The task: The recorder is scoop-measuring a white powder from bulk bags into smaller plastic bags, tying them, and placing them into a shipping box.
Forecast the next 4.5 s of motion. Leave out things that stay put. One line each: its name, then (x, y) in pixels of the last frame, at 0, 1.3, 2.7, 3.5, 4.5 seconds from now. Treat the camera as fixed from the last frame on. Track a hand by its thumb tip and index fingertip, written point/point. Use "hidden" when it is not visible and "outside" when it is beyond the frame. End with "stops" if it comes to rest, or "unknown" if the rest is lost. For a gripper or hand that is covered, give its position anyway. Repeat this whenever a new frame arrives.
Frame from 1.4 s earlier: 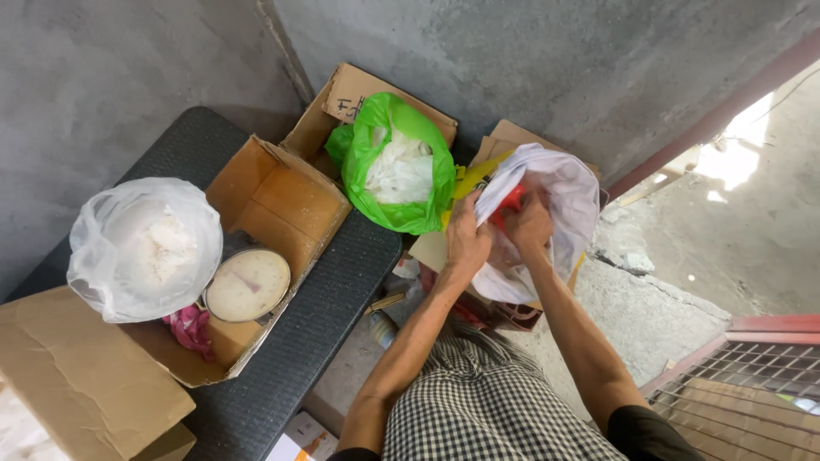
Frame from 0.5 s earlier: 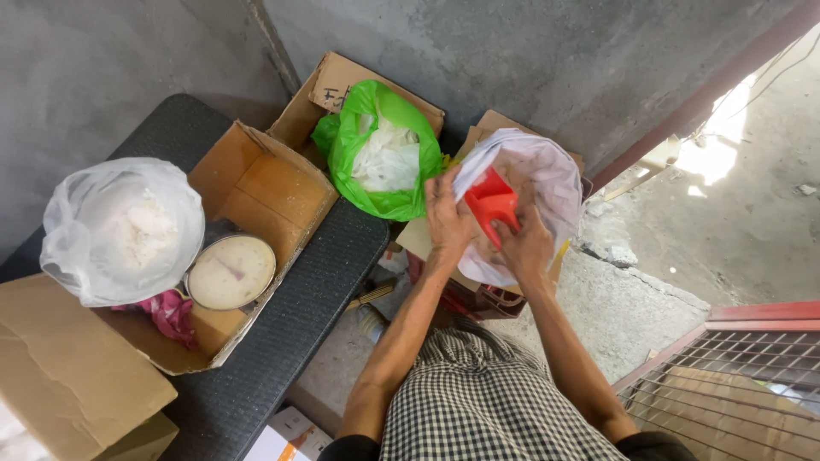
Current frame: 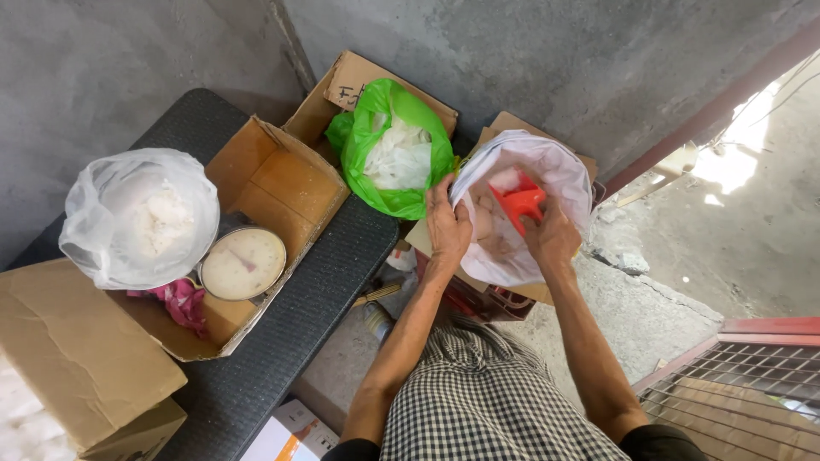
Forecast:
red plastic scoop: (520, 204) (510, 209) (497, 209) (203, 240) (104, 224)
clear plastic bag of white powder: (141, 218) (141, 218) (141, 218) (103, 227) (144, 229)
left hand: (457, 206)/(453, 174) (456, 205)/(443, 181) (428, 200)/(419, 189) (108, 275)/(10, 297) (80, 268)/(76, 259)
right hand: (521, 217)/(543, 200) (516, 226)/(537, 205) (516, 238)/(539, 222) (230, 254)/(239, 228) (122, 233)/(107, 216)

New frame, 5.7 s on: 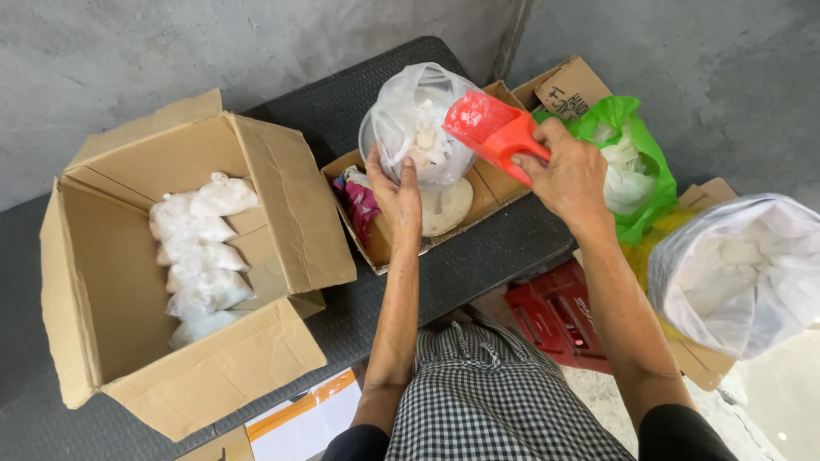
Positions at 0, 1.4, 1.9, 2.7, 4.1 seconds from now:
red plastic scoop: (495, 132) (765, 274) (723, 264) stops
left hand: (408, 161)/(378, 144) (747, 262)/(756, 264) outside (582, 227)/(581, 200) (395, 1)/outside
right hand: (515, 158)/(538, 138) outside outside/(808, 239) (600, 216)/(602, 189) (391, 44)/(383, 11)

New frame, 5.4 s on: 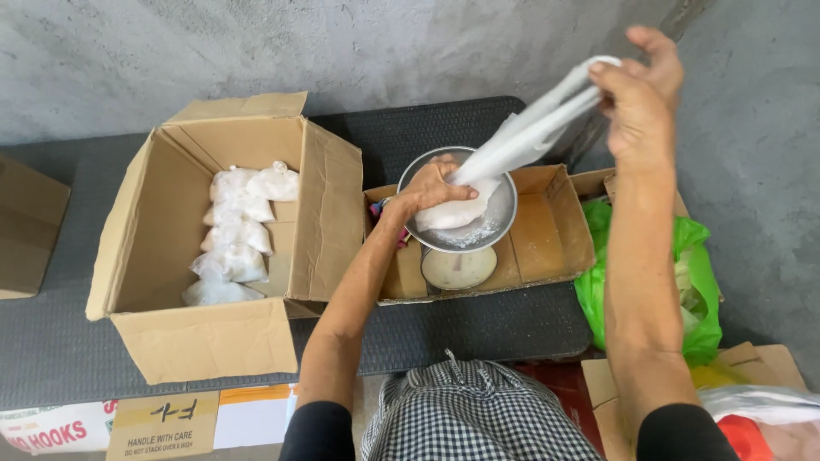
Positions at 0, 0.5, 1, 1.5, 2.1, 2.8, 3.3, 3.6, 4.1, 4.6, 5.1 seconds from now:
clear plastic bag of white powder: (464, 195) (457, 199) (490, 161) (472, 201) (459, 184) (457, 192) (460, 196) (458, 202) stops
left hand: (474, 199)/(467, 178) (458, 183)/(453, 170) (482, 137)/(477, 140) (470, 187)/(461, 184) (439, 174)/(445, 176) (455, 188)/(448, 180) (453, 188)/(450, 181) (453, 190)/(454, 187) (448, 192)/(433, 178) (445, 190)/(441, 184) (446, 196)/(449, 189)
right hand: (591, 69)/(631, 26) (586, 209)/(582, 198) (455, 267)/(453, 275) (512, 151)/(502, 146) (466, 200)/(463, 181) (460, 186)/(462, 179) (460, 181)/(462, 175) (457, 181)/(460, 176) (463, 186)/(458, 179) (456, 183)/(463, 165) (459, 183)/(454, 174)

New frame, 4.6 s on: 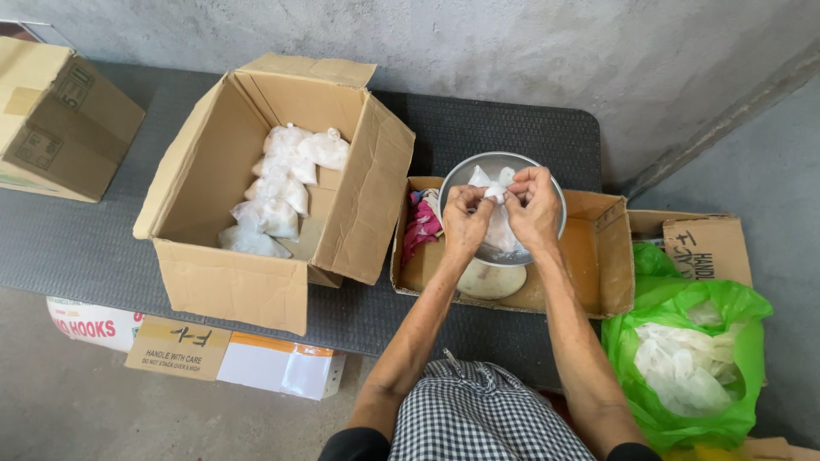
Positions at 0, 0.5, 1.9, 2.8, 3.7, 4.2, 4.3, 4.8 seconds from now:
clear plastic bag of white powder: (498, 213) (497, 216) (493, 203) (284, 202) (319, 164) (347, 169) stops
round metal scale pan: (502, 209) (502, 209) (502, 209) (502, 209) (502, 209) (502, 209) (502, 209) (523, 225)
left hand: (492, 199)/(489, 192) (492, 205)/(496, 198) (492, 218)/(459, 185) (283, 183)/(272, 180) (321, 185)/(326, 187) (343, 186)/(339, 172) (367, 191)/(366, 177) (483, 243)/(471, 232)
right hand: (506, 194)/(517, 178) (508, 195)/(505, 184) (503, 188)/(506, 178) (292, 193)/(293, 179) (331, 150)/(332, 142) (369, 213)/(365, 209) (396, 226)/(393, 220) (573, 304)/(573, 293)

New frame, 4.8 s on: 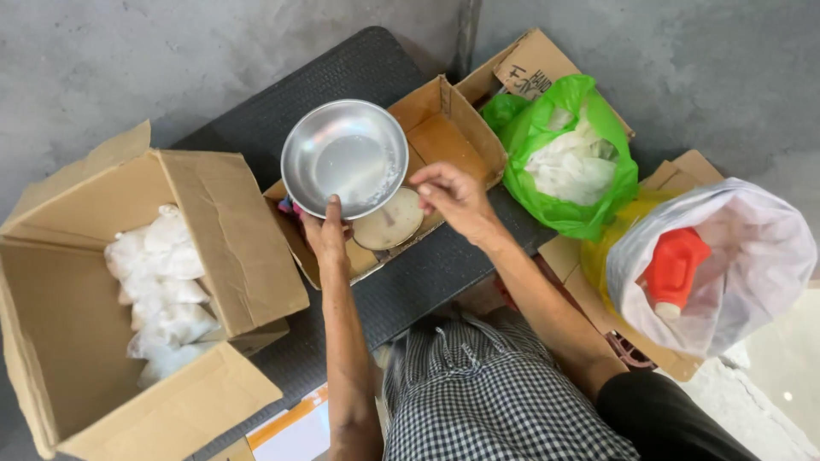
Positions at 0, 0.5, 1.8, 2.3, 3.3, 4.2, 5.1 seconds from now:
round metal scale pan: (345, 159) (393, 124) (728, 197) (737, 212) (734, 265) (449, 152) (354, 176)
left hand: (334, 198)/(322, 197) (373, 185)/(356, 169) (655, 203)/(678, 170) (667, 212)/(697, 182) (660, 263)/(729, 230) (411, 183)/(380, 161) (307, 206)/(272, 196)
right hand: (420, 189)/(414, 181) (492, 177)/(489, 168) (734, 278)/(782, 278) (805, 298)/outside outside/(769, 235) (512, 178)/(523, 139) (439, 184)/(441, 163)

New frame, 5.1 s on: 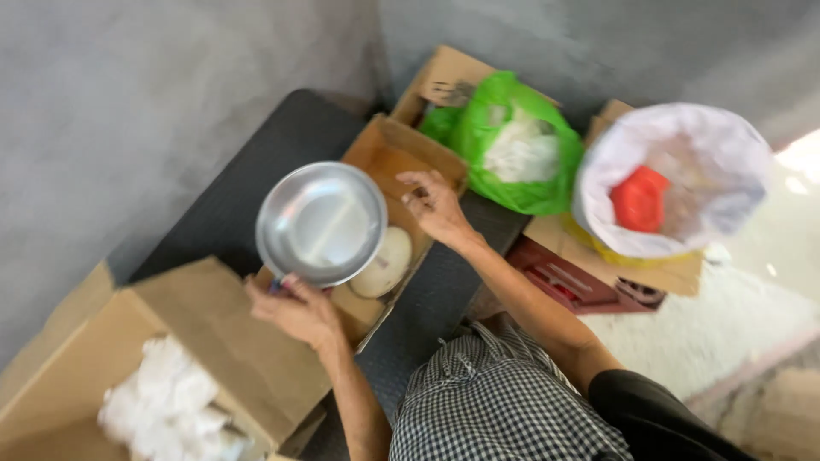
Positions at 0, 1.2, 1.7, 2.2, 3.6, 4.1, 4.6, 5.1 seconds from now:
empty clear plastic bag: hidden (518, 142) (516, 139) (500, 155) (501, 171) (488, 172) (482, 176) (457, 175)
left hand: (287, 273)/(247, 279) (523, 169)/(528, 157) (493, 142)/(494, 140) (461, 136)/(464, 131) (479, 179)/(471, 172) (439, 169)/(445, 162) (451, 201)/(433, 166) (430, 198)/(401, 173)
right hand: (407, 197)/(400, 177) (574, 234)/(563, 218) (557, 197)/(555, 170) (526, 146)/(522, 142) (539, 145)/(530, 148) (540, 177)/(524, 157) (519, 172)/(497, 146) (502, 173)/(488, 140)

